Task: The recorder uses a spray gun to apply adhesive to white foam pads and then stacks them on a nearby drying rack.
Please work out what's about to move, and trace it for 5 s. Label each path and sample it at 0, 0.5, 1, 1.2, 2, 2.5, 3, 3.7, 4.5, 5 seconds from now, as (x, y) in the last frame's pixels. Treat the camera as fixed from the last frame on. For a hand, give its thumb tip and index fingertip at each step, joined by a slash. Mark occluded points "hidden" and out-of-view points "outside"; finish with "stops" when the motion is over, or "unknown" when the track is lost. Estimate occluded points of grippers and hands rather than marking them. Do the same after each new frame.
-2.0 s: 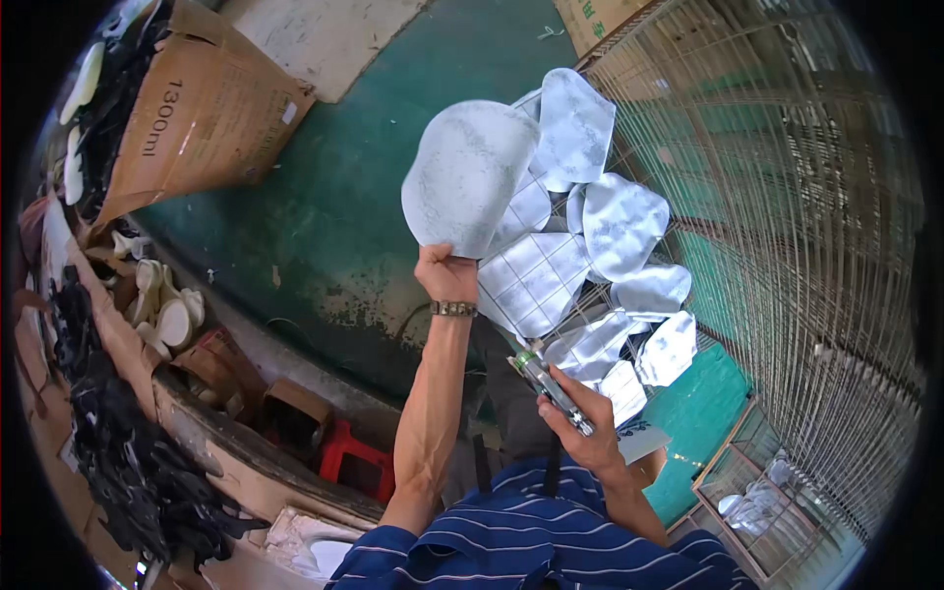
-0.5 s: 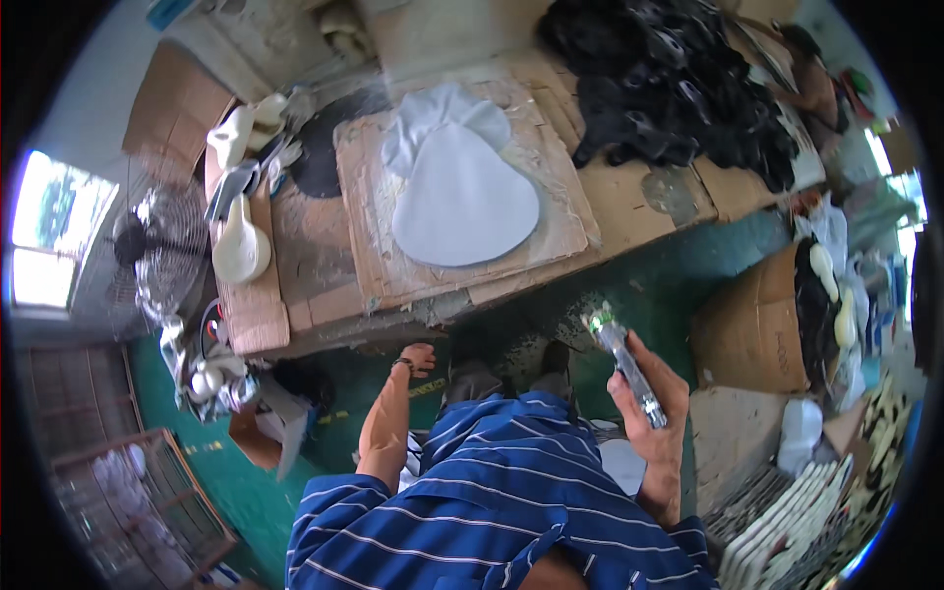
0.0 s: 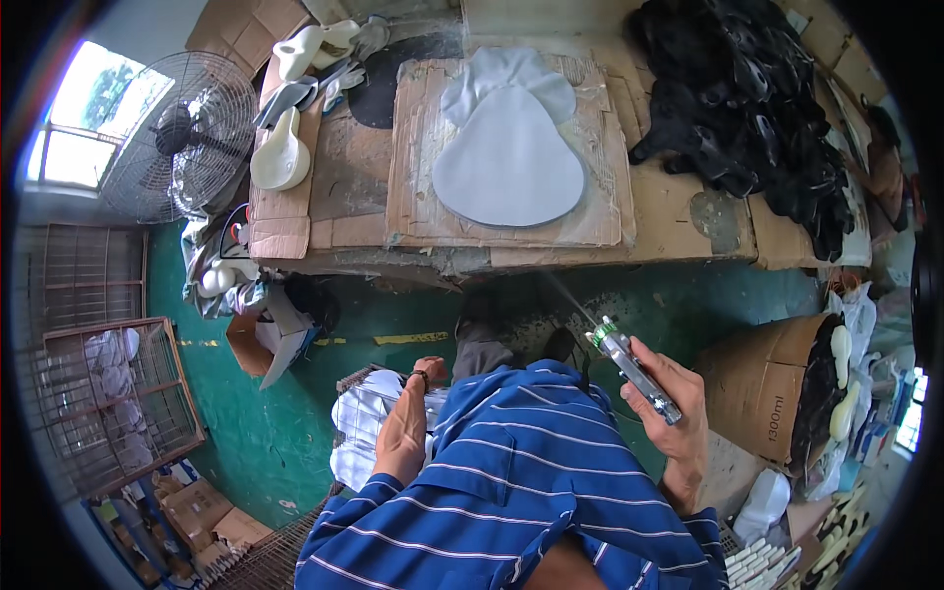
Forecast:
metal spray gun: (634, 369) (692, 348) (646, 311) (634, 329) (674, 342) (668, 349) (697, 340) (622, 405) (564, 474) (537, 503)
white foam pad: (509, 162) (509, 162) (509, 162) (509, 162) (509, 162) (509, 162) (509, 162) (517, 162) (643, 299) (569, 524)
left hand: (442, 357)/(441, 355) (458, 316)/(459, 314) (444, 338)/(445, 337) (444, 339)/(444, 337) (456, 321)/(456, 320) (454, 325)/(455, 324) (454, 273)/(453, 266) (462, 209)/(456, 200) (647, 308)/(667, 294) (561, 475)/(562, 479)
right hand: (630, 392)/(635, 339) (678, 360)/(697, 326) (635, 330)/(649, 280) (627, 354)/(632, 297) (660, 361)/(678, 309) (655, 365)/(672, 318) (677, 353)/(701, 314) (602, 413)/(637, 377) (545, 476)/(589, 471) (524, 500)/(549, 507)

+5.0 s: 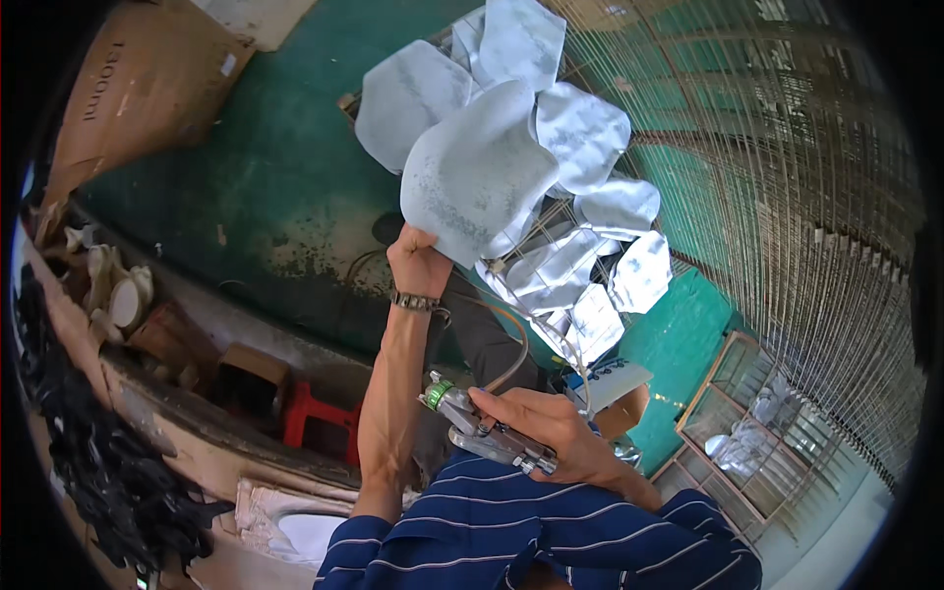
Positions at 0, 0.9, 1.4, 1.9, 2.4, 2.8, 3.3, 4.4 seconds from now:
metal spray gun: (487, 428) outside outside outside outside outside outside outside
white foam pad: (313, 534) (313, 534) (313, 534) (313, 534) (313, 534) (313, 534) (313, 534) (335, 530)
left hand: (427, 236)/(434, 193) (368, 416)/(364, 405) (491, 400)/(488, 397) (449, 416)/(448, 409) (461, 400)/(459, 395) (465, 409)/(461, 404) (463, 403)/(461, 397) (392, 511)/(392, 516)
right hand: (500, 452)/(475, 387) outside outside outside outside outside outside outside

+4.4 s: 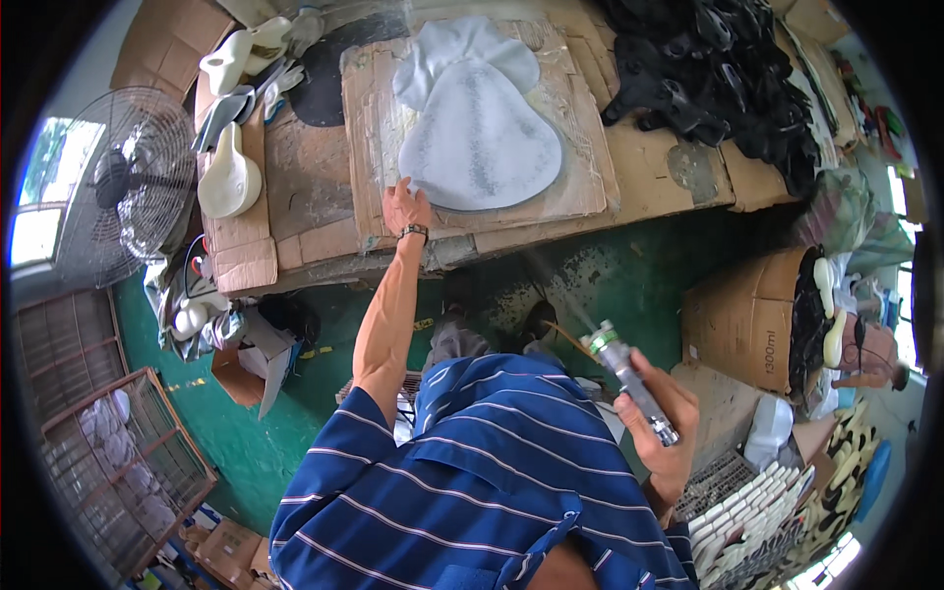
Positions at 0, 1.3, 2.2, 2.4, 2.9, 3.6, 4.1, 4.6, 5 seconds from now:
metal spray gun: (631, 383) (587, 449) (594, 323) (547, 311) (532, 322) (551, 330) (567, 341) (671, 345) (653, 339)
white foam pad: (479, 142) (633, 231) (375, 412) (392, 459) (450, 439) (449, 430) (449, 430) hidden hidden
left hand: (417, 193)/(409, 182) (608, 175)/(627, 158) (401, 438)/(369, 431) (411, 460)/(393, 471) (480, 405)/(478, 404) (480, 385)/(481, 378) (478, 368)/(475, 365) (423, 341)/(422, 340) (416, 307)/(414, 300)
right hand: (631, 386)/(649, 344) (555, 461)/(614, 443) (598, 344)/(580, 326) (560, 320)/(539, 310) (543, 330)/(523, 316) (559, 342)/(546, 323) (574, 348)/(553, 324) (657, 364)/(678, 320) (634, 360)/(656, 315)

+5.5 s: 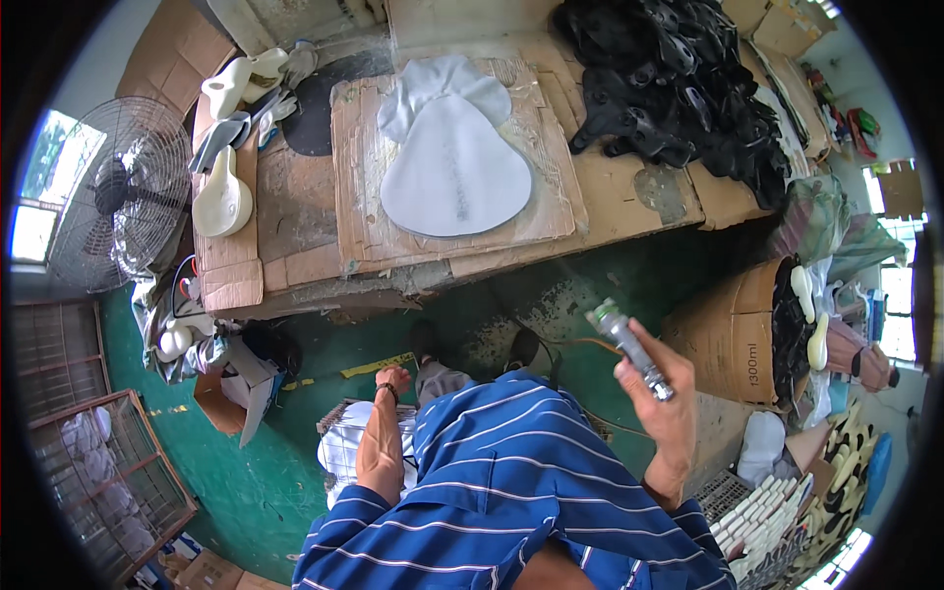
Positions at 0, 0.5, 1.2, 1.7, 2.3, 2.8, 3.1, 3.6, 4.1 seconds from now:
metal spray gun: (631, 351) (592, 299) (624, 341) (634, 351) (622, 383) (650, 368) (622, 333) (500, 354) (417, 369)
white foam pad: (456, 173) (456, 173) (456, 173) (456, 173) (462, 171) (479, 167) (425, 122) (325, 384) (315, 448)
left hand: (400, 367)/(400, 362) (399, 352)/(398, 347) (403, 351)/(403, 346) (406, 307)/(403, 298) (412, 221)/(400, 212) (416, 192)/(414, 189) (377, 150)/(375, 128) (319, 416)/(304, 397) (331, 481)/(321, 473)
right hand: (619, 366)/(634, 324) (577, 315)/(591, 269) (613, 359)/(629, 310) (621, 368)/(635, 325) (604, 400)/(624, 362) (635, 380)/(649, 344) (613, 350)/(615, 313) (511, 365)/(483, 342) (425, 372)/(409, 361)

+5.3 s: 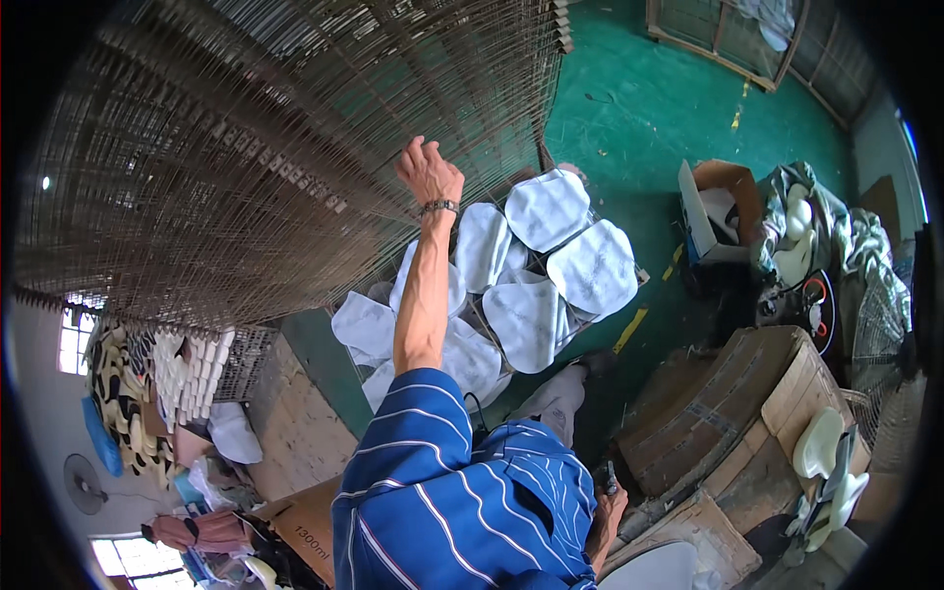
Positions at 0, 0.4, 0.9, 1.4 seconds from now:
metal spray gun: (609, 479) (596, 502) (572, 514) outside
hinged wire rack shelf: (413, 184) (427, 183) (503, 308) (585, 299)
left hand: (443, 162)/(436, 144) (460, 164)/(450, 150) (547, 357)/(549, 343) (590, 373)/(590, 372)
right hand: (600, 485)/(602, 485) (592, 504)/(592, 500) (567, 519)/(574, 512) (550, 589)/outside

